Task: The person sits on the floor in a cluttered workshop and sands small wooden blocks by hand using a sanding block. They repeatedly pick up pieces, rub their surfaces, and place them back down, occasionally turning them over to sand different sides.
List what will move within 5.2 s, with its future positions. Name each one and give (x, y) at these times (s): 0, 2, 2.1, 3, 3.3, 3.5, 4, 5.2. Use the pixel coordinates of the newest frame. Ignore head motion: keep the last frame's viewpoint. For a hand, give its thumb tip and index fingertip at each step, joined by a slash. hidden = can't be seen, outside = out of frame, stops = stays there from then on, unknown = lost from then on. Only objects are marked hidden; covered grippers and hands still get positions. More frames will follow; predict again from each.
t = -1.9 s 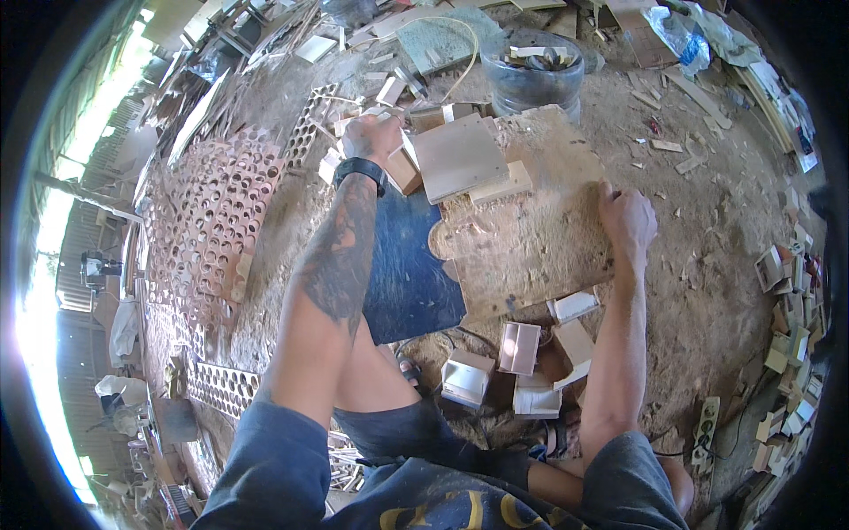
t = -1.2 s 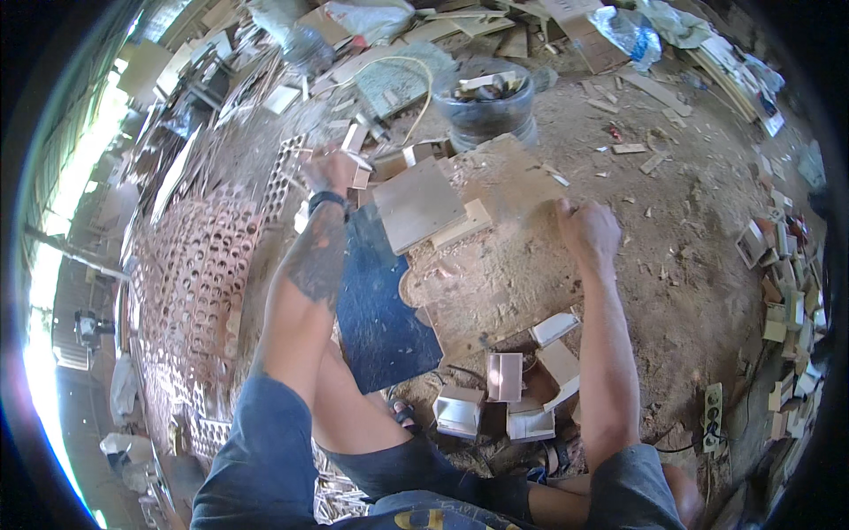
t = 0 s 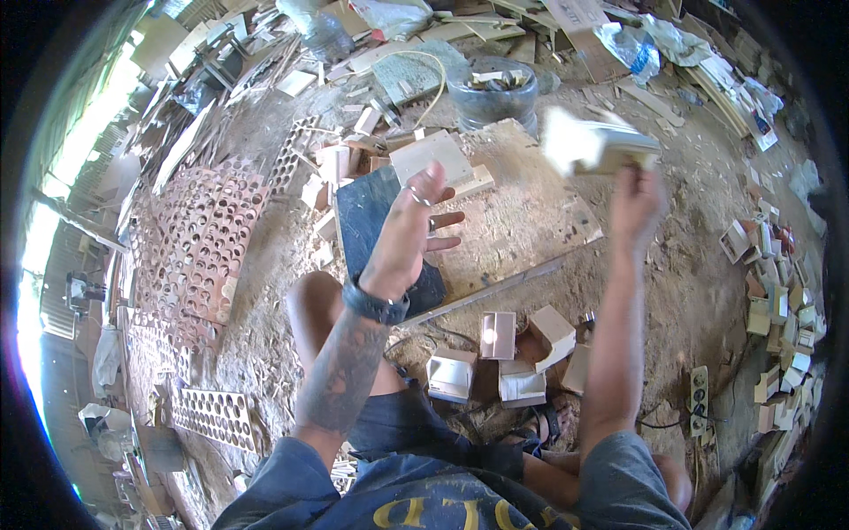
small wooden box piece: (597, 143) (381, 184) (381, 186) (375, 160) (360, 157) (366, 181) (376, 199) (378, 181)
left hand: (435, 167)/(438, 177) (391, 154)/(378, 151) (390, 153)/(378, 151) (377, 132)/(361, 134) (380, 170)/(347, 162) (389, 214)/(362, 208) (383, 188)/(344, 172) (374, 149)/(360, 151)
right hand: (625, 165)/(629, 172) (551, 181)/(562, 186) (551, 182)/(563, 187) (550, 180)/(564, 189) (551, 178)/(567, 186) (550, 179)/(566, 186) (553, 182)/(565, 186) (558, 182)/(567, 189)

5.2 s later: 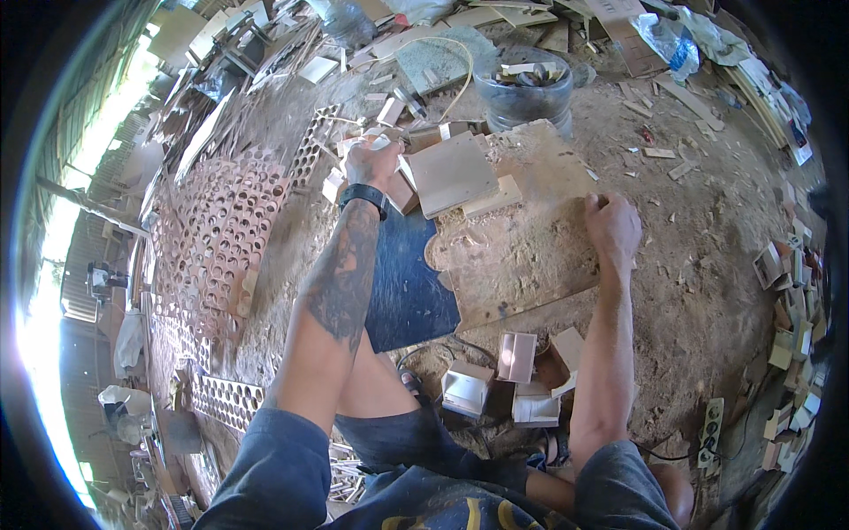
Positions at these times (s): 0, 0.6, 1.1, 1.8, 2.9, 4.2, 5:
small wooden box piece: (397, 185) (397, 177) (388, 148) hidden hidden hidden hidden
small pinkish wooden box piece: (516, 356) (516, 356) (516, 356) (516, 352) (535, 414) (413, 214) (400, 189)
left hand: (393, 148)/(378, 150) (397, 139)/(380, 148) (373, 122)/(357, 134) (534, 361)/(513, 336) (505, 427)/(513, 399) (421, 168)/(408, 174) (410, 145)/(396, 159)

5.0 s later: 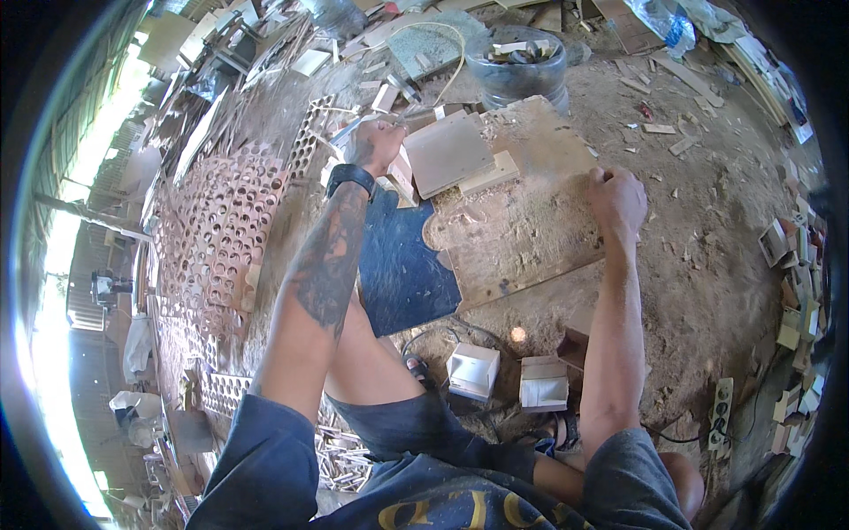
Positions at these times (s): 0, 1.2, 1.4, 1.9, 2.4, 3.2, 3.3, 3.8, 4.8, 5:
small pinkish wooden box piece: (397, 172) (389, 143) (379, 144) (383, 232) (395, 204) (397, 183) (396, 178) (394, 168) (390, 160) (390, 158)
left hand: (404, 127)/(391, 143) (382, 104)/(372, 113) (370, 121)/(353, 123) (430, 282)/(391, 284) (390, 171)/(350, 158) (395, 139)/(381, 149) (394, 135)/(380, 145) (386, 125)/(375, 135) (388, 117)/(367, 126) (383, 117)/(364, 126)

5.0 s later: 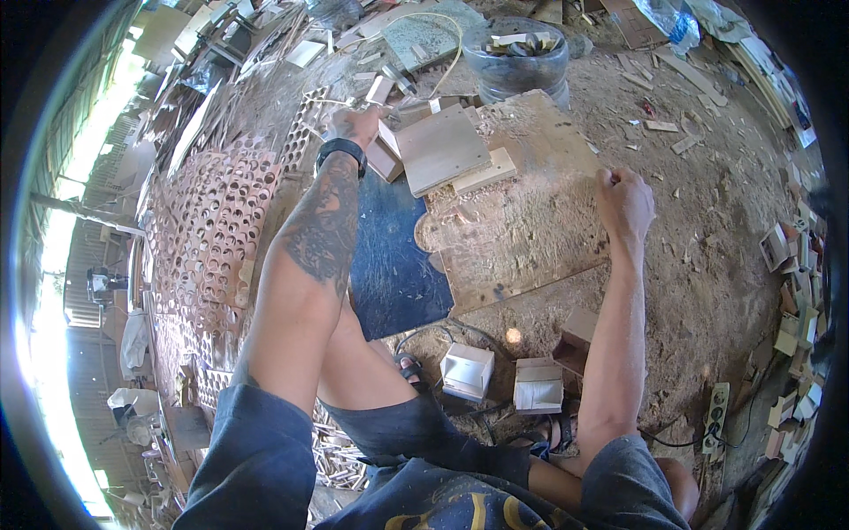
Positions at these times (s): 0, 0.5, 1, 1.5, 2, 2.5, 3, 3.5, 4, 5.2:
small pinkish wooden box piece: (383, 152) (381, 148) (418, 93) stops
small wooden box piece: (537, 386) (537, 386) (537, 386) (546, 390) (537, 411) (369, 227) (382, 226) (392, 172) (387, 159) (361, 202)
left hand: (376, 110)/(356, 119) (369, 102)/(355, 112) (324, 57)/(317, 64) (545, 402)/(554, 350) (528, 425)/(521, 403) (386, 261)/(380, 263) (392, 180)/(367, 169) (398, 132)/(382, 138) (394, 122)/(379, 131) (399, 242)/(364, 240)

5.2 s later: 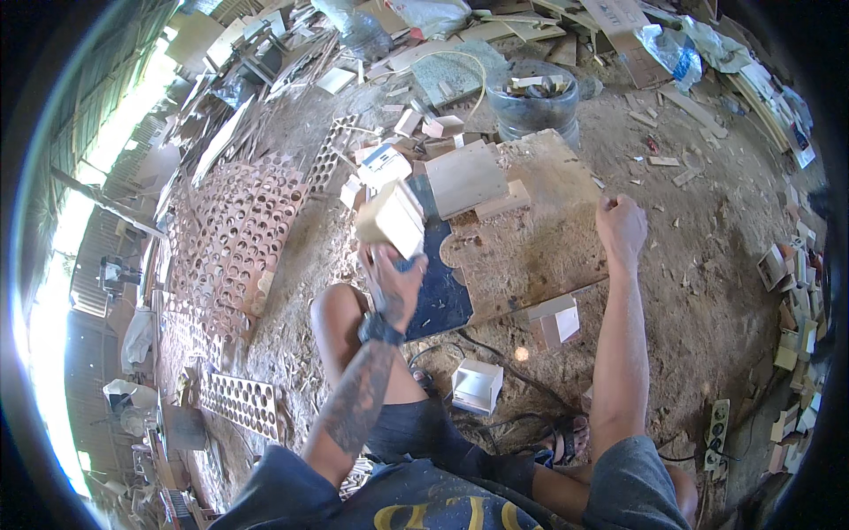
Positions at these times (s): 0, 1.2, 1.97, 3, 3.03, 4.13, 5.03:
small wooden box piece: (391, 220) (413, 192) (408, 147) (437, 132) stops
small wooden box piece: (554, 321) (554, 321) (554, 321) (560, 354) (560, 356) (387, 282) (417, 194)
left hand: (424, 257)/(394, 252) (411, 149)/(396, 153) (397, 118)/(380, 126) (554, 365)/(546, 332) (557, 371)/(554, 337) (395, 259)/(365, 229) (429, 156)/(402, 157)

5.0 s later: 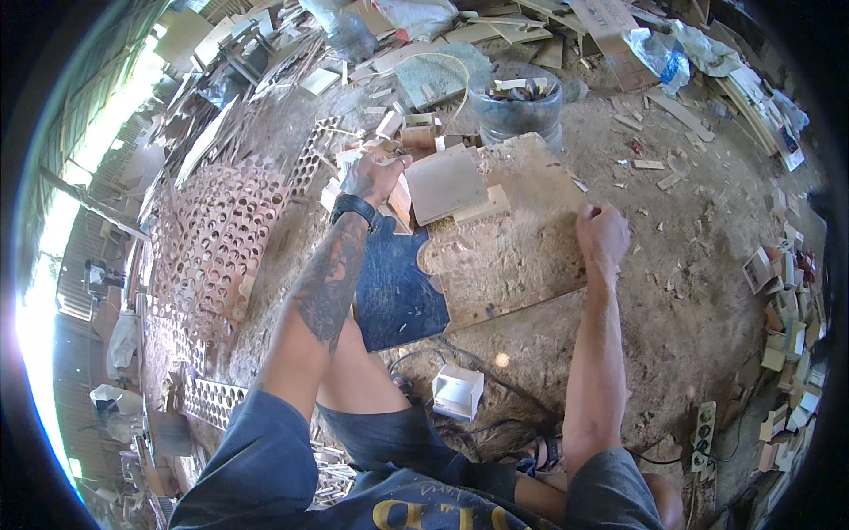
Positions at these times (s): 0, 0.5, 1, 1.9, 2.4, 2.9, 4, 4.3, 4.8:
small wooden box piece: (395, 199) (395, 194) (397, 193) (391, 178) (361, 174) (380, 223) (395, 184) (393, 177) (376, 204)
left hand: (408, 160)/(381, 161) (409, 154)/(378, 157) (410, 155)/(380, 159) (399, 144)/(375, 145) (359, 173)/(329, 177) (389, 188)/(373, 190) (407, 144)/(391, 150) (401, 137)/(386, 144) (395, 226)/(366, 221)

